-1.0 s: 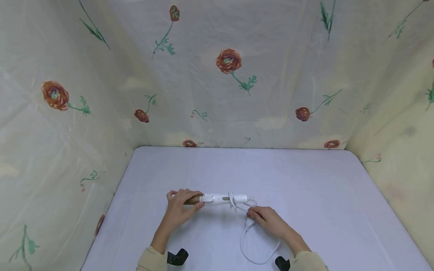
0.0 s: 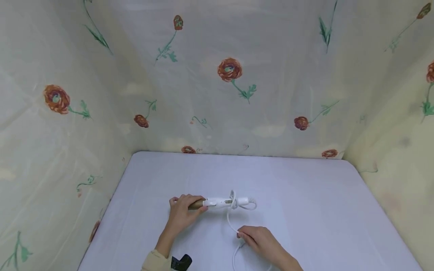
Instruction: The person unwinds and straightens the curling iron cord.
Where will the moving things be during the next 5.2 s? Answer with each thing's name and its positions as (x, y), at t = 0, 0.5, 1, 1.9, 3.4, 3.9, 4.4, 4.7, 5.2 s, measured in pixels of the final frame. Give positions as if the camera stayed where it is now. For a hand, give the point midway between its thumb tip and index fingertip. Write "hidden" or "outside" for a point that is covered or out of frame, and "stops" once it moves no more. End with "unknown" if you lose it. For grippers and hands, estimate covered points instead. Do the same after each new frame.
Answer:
white curling iron with gold barrel and cord: (217, 202) (216, 205) (217, 209) (216, 216) (217, 211) (215, 203) (215, 201) (215, 200) (216, 205)
right hand: (245, 227) (242, 230) (243, 226) (252, 203) (256, 212) (252, 218) (251, 229) (250, 233) (253, 225)

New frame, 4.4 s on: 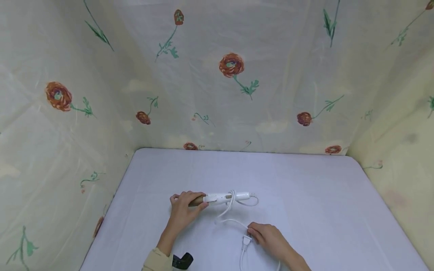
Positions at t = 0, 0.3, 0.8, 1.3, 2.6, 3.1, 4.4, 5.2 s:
white curling iron with gold barrel and cord: (217, 198) (217, 197) (218, 201) (218, 204) (220, 210) (218, 200) (217, 191) (218, 198)
left hand: (216, 195) (216, 195) (216, 198) (217, 200) (220, 204) (218, 196) (217, 189) (216, 195)
right hand: (253, 226) (252, 229) (255, 221) (263, 195) (274, 190) (275, 194) (251, 198) (254, 217)

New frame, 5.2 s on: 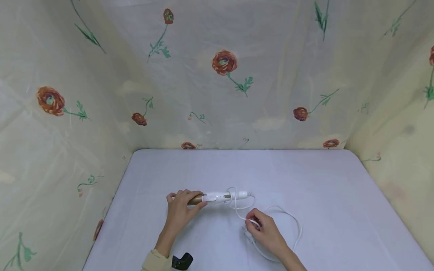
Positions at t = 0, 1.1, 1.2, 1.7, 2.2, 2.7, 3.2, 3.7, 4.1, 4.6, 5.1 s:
white curling iron with gold barrel and cord: (216, 196) (217, 204) (217, 207) (219, 210) (218, 211) (217, 207) (217, 201) (218, 197) stops
left hand: (214, 193) (217, 200) (217, 201) (219, 204) (217, 204) (216, 202) (216, 198) (216, 194) stops
right hand: (252, 215) (254, 200) (255, 198) (258, 190) (260, 186) (256, 193) (252, 204) (244, 210) (241, 217) (243, 222) (250, 227)

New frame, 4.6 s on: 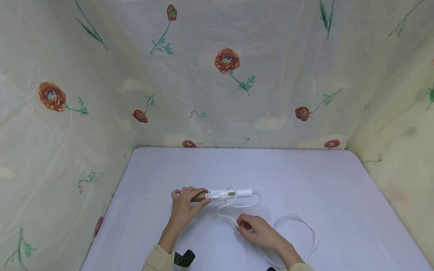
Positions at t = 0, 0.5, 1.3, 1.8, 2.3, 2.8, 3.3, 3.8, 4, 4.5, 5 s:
white curling iron with gold barrel and cord: (220, 195) (219, 195) (218, 201) (218, 205) (214, 204) (213, 194) (214, 187) (220, 195) stops
left hand: (218, 192) (217, 192) (216, 197) (217, 200) (214, 199) (213, 192) (214, 187) (219, 191) (220, 193) (221, 192) (215, 190)
right hand: (244, 221) (250, 226) (255, 197) (257, 187) (258, 189) (254, 199) (246, 217) (243, 234) (242, 236) (240, 239) (247, 235)

